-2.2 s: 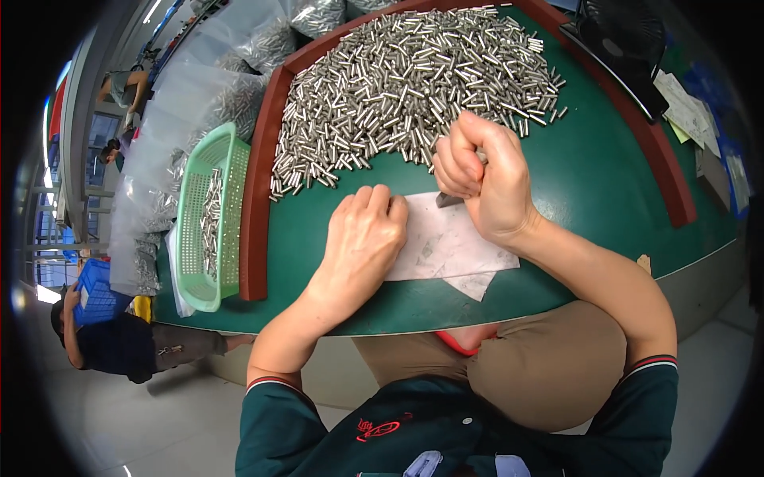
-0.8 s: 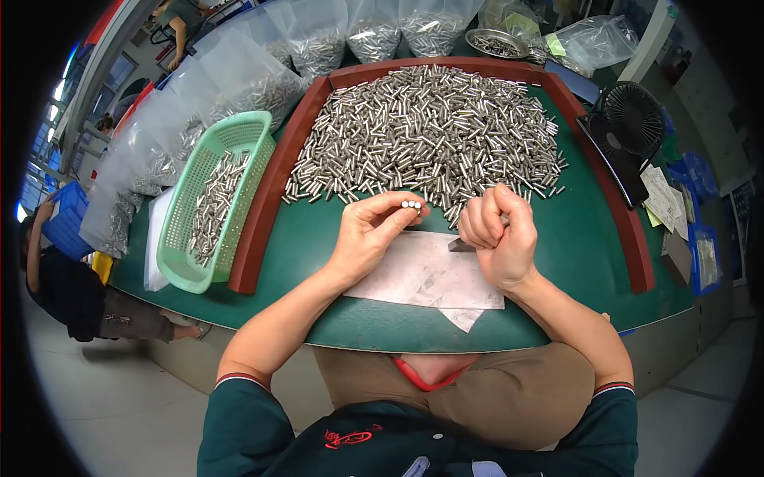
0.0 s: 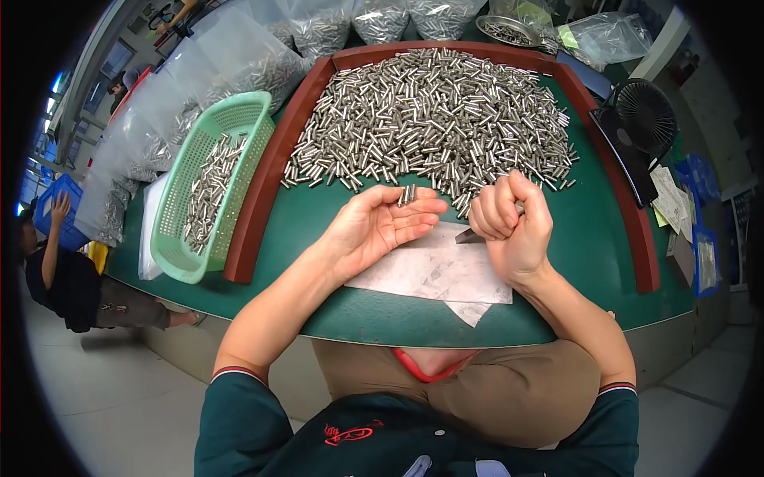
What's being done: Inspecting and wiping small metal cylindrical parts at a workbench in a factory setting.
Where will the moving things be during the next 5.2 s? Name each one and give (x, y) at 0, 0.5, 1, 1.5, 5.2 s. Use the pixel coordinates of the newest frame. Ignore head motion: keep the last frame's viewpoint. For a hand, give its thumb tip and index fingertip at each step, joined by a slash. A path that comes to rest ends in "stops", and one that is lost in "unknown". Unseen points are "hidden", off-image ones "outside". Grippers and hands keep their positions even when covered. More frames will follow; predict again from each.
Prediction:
bunch of three steel pins: (407, 194) (397, 192) (377, 177) hidden hidden
left hand: (396, 189)/(428, 194) (389, 179)/(423, 191) (367, 164)/(402, 170) (357, 156)/(358, 167) (388, 178)/(375, 185)

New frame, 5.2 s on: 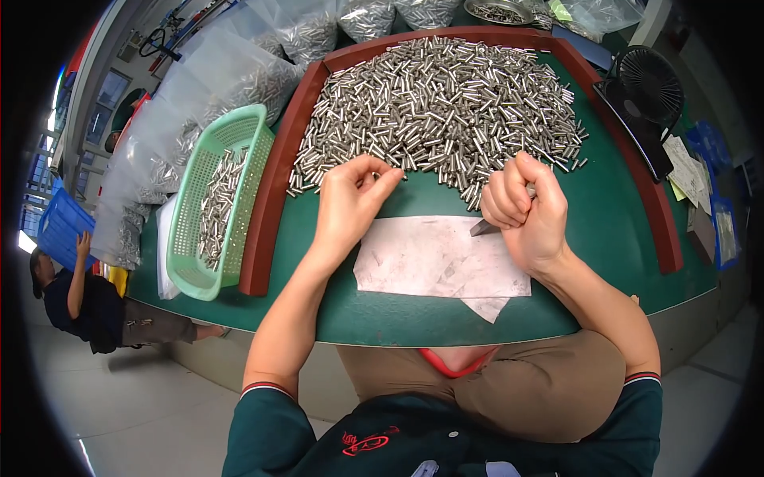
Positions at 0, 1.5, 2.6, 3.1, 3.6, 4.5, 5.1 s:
dark metal scraper blade: (483, 228) (485, 229) (483, 227) (484, 228) (473, 227) (451, 225) hidden
small steel pin: hidden hidden hidden (402, 181) (406, 188) (424, 227) (426, 226)
left hand: (394, 176)/(381, 184) (398, 177)/(409, 178) (372, 182)/(369, 168) (390, 178)/(396, 177) (397, 182)/(406, 184) (415, 232)/(405, 231) (415, 231)/(406, 232)

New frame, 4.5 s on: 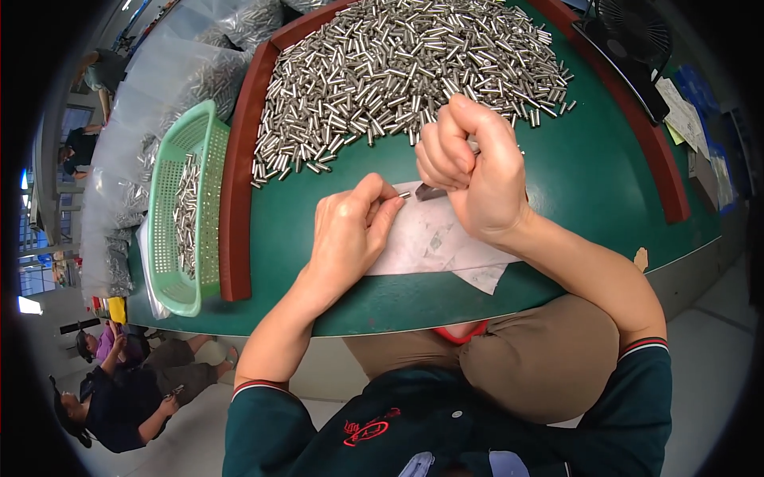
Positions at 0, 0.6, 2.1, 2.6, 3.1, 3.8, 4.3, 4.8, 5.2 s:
dark metal scraper blade: (429, 192) hidden hidden (418, 188) (416, 192) (414, 198) (416, 199) (410, 194) (412, 193)
small steel pin: hidden hidden (327, 164) (391, 191) (401, 196) (404, 197) (364, 174) hidden hidden
left hand: (393, 202)/(382, 203) (393, 202)/(384, 204) (310, 171)/(301, 168) (381, 199)/(374, 198) (391, 204)/(382, 203) (394, 202)/(384, 203) (358, 167)/(363, 177) (305, 142)/(338, 154) (321, 169)/(314, 165)

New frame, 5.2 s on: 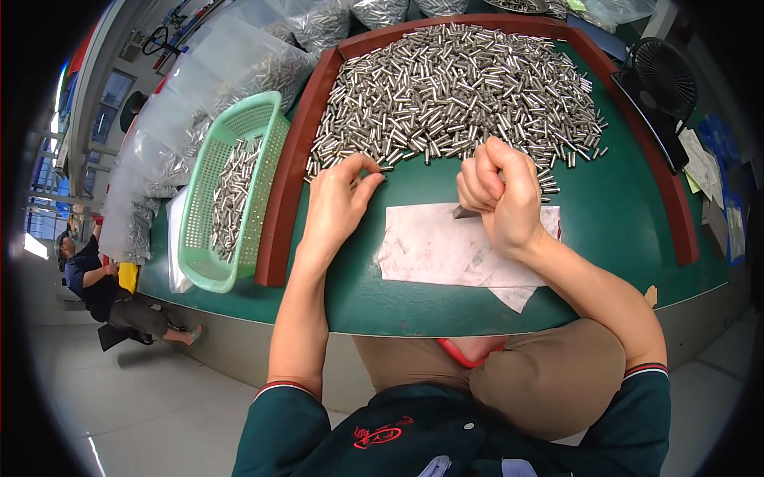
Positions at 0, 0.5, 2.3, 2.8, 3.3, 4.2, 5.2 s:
small steel pin: (384, 169) hidden (444, 216) (442, 215) (424, 192) hidden hidden
small steel pin: hidden hidden hidden hidden hidden (384, 171) (435, 218)
left hand: (375, 178)/(368, 173) (427, 214)/(425, 208) (433, 222)/(427, 218) (431, 219)/(424, 217) (414, 191)/(417, 193) (391, 173)/(382, 169) (432, 222)/(419, 218)
right hand: (488, 140)/(500, 191) (486, 136)/(497, 187) (498, 143)/(505, 195) (478, 149)/(487, 200) (485, 141)/(496, 193) unknown

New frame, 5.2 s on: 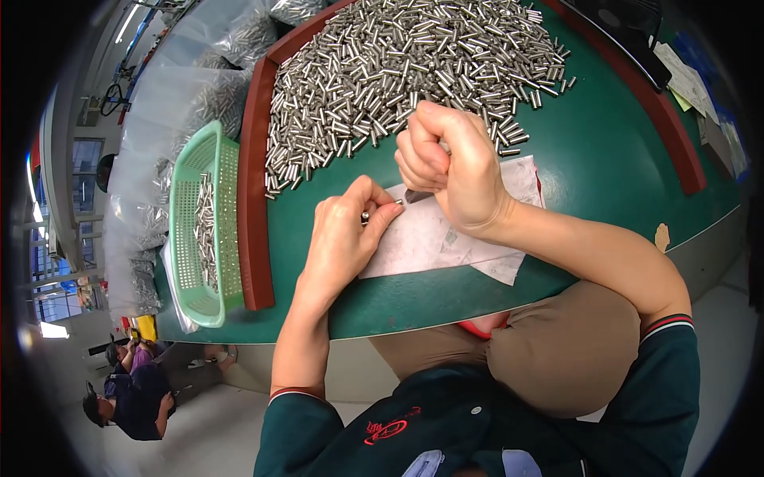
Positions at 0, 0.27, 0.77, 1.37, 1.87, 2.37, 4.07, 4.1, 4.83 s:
small steel pin: (398, 202) (397, 203) (384, 188) hidden hidden hidden hidden hidden hidden
small steel pin: hidden hidden hidden hidden hidden (358, 151) (344, 163) (344, 163) hidden
handful of steel pins: (364, 217) (363, 217) (346, 208) (331, 197) hidden hidden (326, 209) (326, 209) hidden
left hand: (395, 207)/(381, 206) (392, 209)/(377, 208) (377, 190)/(371, 198) (312, 158)/(333, 172) (355, 158)/(343, 160) (355, 160)/(342, 161) (333, 163)/(348, 155) (332, 163)/(349, 154) (253, 158)/(261, 156)
right hand: (424, 107)/(449, 161) (416, 114)/(441, 168) (427, 107)/(449, 163) (432, 99)/(462, 152) (428, 104)/(457, 150) stops

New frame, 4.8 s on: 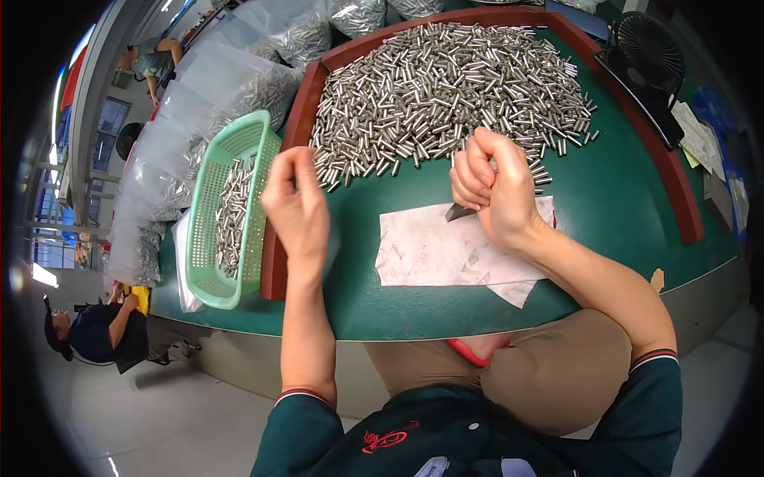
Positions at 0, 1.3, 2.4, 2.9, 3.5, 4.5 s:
small steel pin: hidden hidden hidden (408, 167) (436, 218) (436, 219)
left hand: (303, 153)/(310, 154) (377, 181)/(370, 183) (395, 180)/(392, 172) (403, 173)/(400, 165) (430, 225)/(424, 218) (433, 227)/(425, 220)

